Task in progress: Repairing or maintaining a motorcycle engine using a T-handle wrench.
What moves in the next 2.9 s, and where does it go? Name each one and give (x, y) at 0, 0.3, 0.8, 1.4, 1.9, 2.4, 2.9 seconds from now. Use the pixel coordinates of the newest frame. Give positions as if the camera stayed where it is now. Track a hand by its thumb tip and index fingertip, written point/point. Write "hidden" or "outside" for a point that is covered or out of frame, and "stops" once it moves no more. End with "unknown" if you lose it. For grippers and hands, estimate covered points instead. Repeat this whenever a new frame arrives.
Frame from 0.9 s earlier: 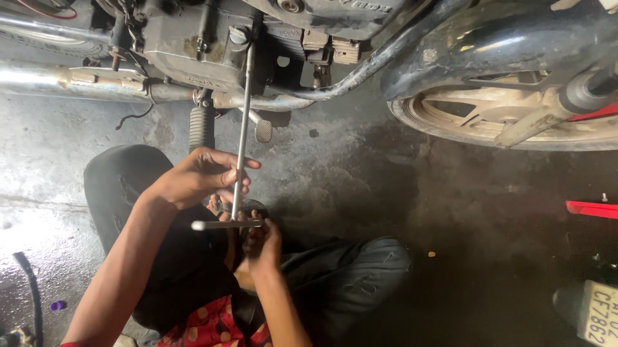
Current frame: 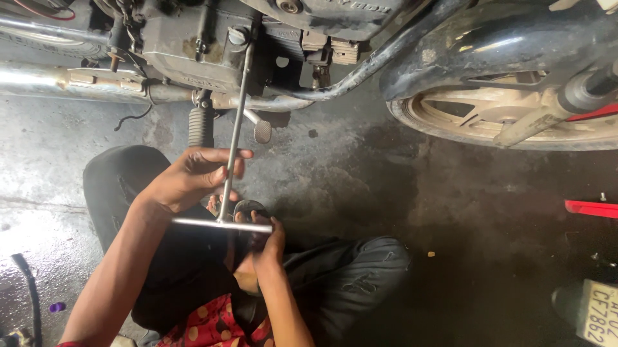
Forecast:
left hand: (228, 177)/(247, 161) (219, 174)/(236, 161) (226, 184)/(245, 166) (219, 186)/(245, 160) (212, 179)/(232, 164) (220, 170)/(238, 166) (223, 171)/(239, 161)

